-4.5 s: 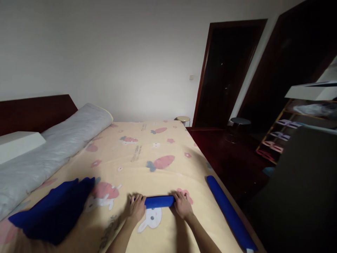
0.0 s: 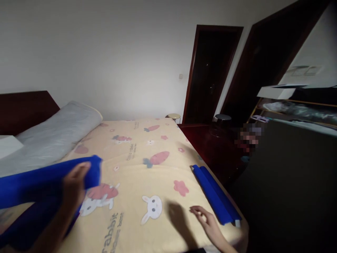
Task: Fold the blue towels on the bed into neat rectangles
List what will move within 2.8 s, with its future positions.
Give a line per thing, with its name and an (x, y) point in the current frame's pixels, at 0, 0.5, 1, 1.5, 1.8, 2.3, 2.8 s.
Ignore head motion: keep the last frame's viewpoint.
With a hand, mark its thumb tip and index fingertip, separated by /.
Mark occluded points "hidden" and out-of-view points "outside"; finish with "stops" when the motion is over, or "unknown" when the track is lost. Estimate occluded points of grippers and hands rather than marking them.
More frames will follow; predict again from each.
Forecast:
blue towel with white tag: hidden (165, 212) (182, 210) (181, 213) (182, 218) (179, 206) (164, 203)
right hand: (196, 211)/(191, 210) (169, 201)/(169, 200) (184, 186)/(180, 191) (190, 188)/(185, 191) (190, 188)/(186, 194) (198, 179)/(194, 183) (193, 181)/(198, 180)

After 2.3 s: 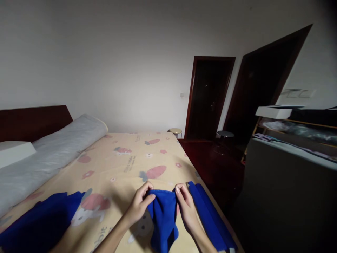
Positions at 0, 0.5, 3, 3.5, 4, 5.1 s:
blue towel with white tag: (163, 218) (151, 214) (143, 202) (141, 224) (144, 229) (144, 229)
left hand: (153, 192)/(150, 194) (120, 195)/(122, 194) unknown
right hand: (177, 187)/(176, 193) (175, 191)/(181, 191) (199, 205)/(197, 205) (212, 245)/(206, 247) (212, 236)/(205, 224) (164, 203)/(166, 192)

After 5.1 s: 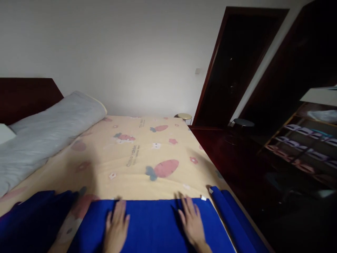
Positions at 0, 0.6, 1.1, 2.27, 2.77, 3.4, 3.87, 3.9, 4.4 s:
left hand: (126, 217)/(125, 202) (119, 213)/(119, 200) (108, 211)/(108, 199) outside/(128, 240) outside/(124, 246) unknown
right hand: (179, 212)/(180, 197) (177, 213)/(179, 199) (196, 212)/(197, 200) outside/(169, 242) outside/(175, 249) outside outside/(152, 251) outside/(158, 250) outside/(190, 242)

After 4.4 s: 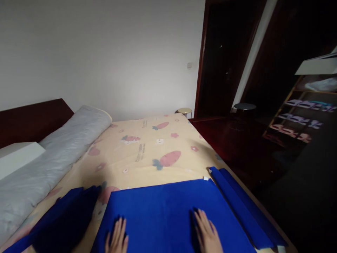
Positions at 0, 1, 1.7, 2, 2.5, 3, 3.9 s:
right hand: (196, 229)/(195, 213) (173, 200)/(170, 190) (195, 189)/(195, 179) (176, 198)/(174, 188) (196, 192)/(198, 183) (201, 195)/(202, 185) (221, 242)/(222, 225)

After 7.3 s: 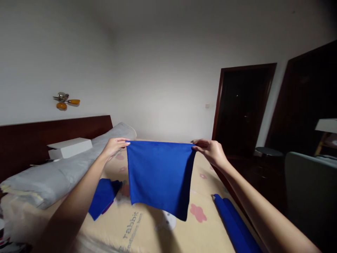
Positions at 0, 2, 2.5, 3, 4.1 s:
blue towel with white tag: (160, 176) (167, 170) (168, 213) (167, 222) (167, 222)
left hand: (131, 143)/(130, 141) (147, 162)/(145, 162) (147, 232)/(145, 233) (152, 227)/(153, 231) (143, 232)/(145, 218)
right hand: (191, 146)/(193, 144) (192, 165)/(193, 165) (202, 248)/(192, 233) (187, 237)/(186, 237) unknown

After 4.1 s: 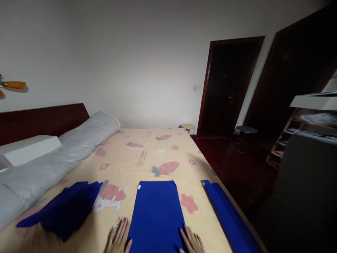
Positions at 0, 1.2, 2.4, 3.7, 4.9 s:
left hand: (131, 239)/(132, 223) (125, 226)/(125, 211) (152, 197)/(155, 185) outside/(166, 241) outside/(136, 248)

